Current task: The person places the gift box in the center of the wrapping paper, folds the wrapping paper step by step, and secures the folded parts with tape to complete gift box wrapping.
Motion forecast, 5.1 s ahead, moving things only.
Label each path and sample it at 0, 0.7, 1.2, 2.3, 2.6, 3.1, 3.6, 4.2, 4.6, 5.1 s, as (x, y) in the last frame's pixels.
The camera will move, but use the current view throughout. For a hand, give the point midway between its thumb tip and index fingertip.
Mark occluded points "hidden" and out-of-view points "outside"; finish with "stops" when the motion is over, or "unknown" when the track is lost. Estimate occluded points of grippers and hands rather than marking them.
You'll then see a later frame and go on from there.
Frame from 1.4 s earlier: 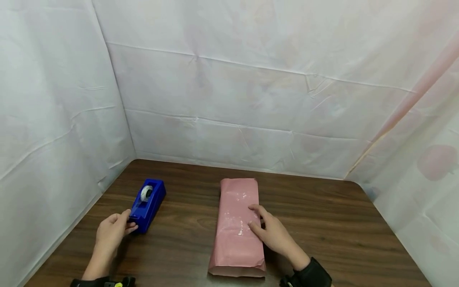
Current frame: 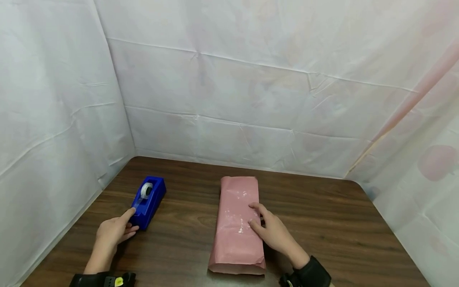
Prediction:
strip of clear tape: (131, 213) (127, 218) (128, 219) (128, 225) (135, 228) (196, 222) (231, 216) (234, 216) (236, 216) (247, 207)
left hand: (126, 216) (127, 224) (128, 225) (127, 231) (131, 234) (192, 224) (228, 207) (232, 209) (231, 213) (244, 208)
right hand: (248, 215) (248, 215) (248, 215) (248, 214) (248, 214) (248, 215) (248, 215) (248, 219) (254, 220) (256, 229)

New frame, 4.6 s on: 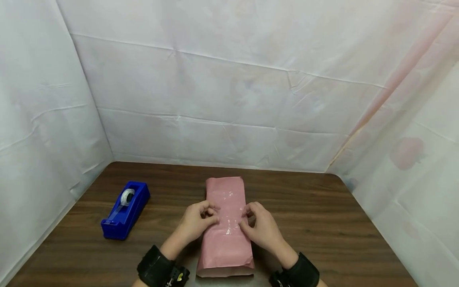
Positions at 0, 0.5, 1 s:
strip of clear tape: (222, 218) (234, 208) (248, 209)
left hand: (218, 215) (231, 209) (247, 211)
right hand: (241, 220) (244, 230) (244, 229)

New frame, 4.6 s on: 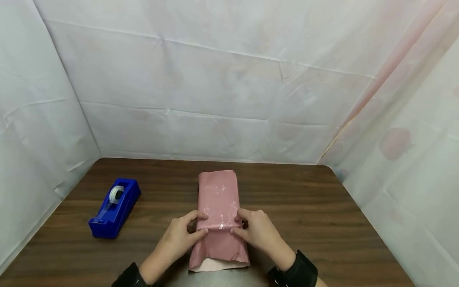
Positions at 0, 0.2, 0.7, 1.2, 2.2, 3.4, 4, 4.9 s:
right hand: (233, 230) (233, 229) (232, 228) (229, 225) (239, 234) (233, 227) (229, 222) (226, 219)

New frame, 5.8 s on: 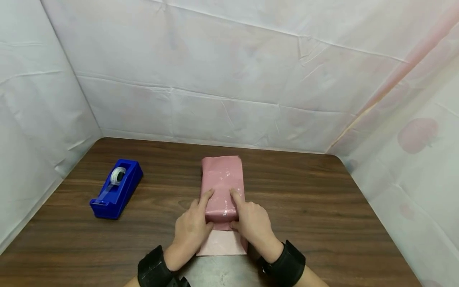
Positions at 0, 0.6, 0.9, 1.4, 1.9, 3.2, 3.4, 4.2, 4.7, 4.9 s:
left hand: (211, 209) (210, 210) (206, 209) (199, 229) (198, 241) (199, 220) (205, 209) (210, 208) stops
right hand: (230, 211) (233, 210) (233, 210) (232, 210) (232, 211) (240, 212) (249, 231) (249, 234) (248, 237) (248, 240)

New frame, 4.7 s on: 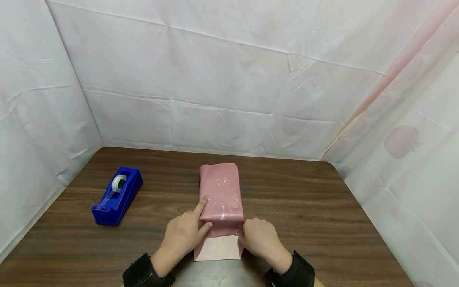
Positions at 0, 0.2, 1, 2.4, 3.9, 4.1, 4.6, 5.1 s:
left hand: (208, 212) (208, 212) (207, 213) (202, 215) (195, 239) (192, 247) (194, 237) (206, 209)
right hand: (245, 239) (245, 242) (243, 252) (230, 216) (227, 217) (228, 217) (229, 216) (249, 236)

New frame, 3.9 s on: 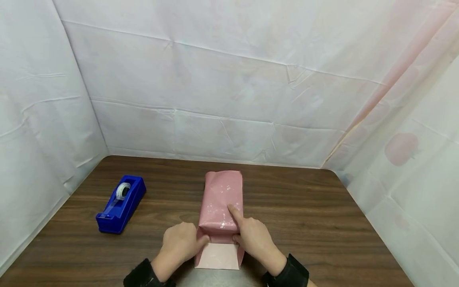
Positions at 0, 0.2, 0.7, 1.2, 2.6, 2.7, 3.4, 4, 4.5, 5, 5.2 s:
left hand: (198, 246) (195, 254) (197, 244) (208, 216) stops
right hand: (230, 224) (230, 224) (232, 223) (252, 243) (247, 237) (246, 237) (244, 242) (239, 261) (229, 269) (229, 262) (244, 243)

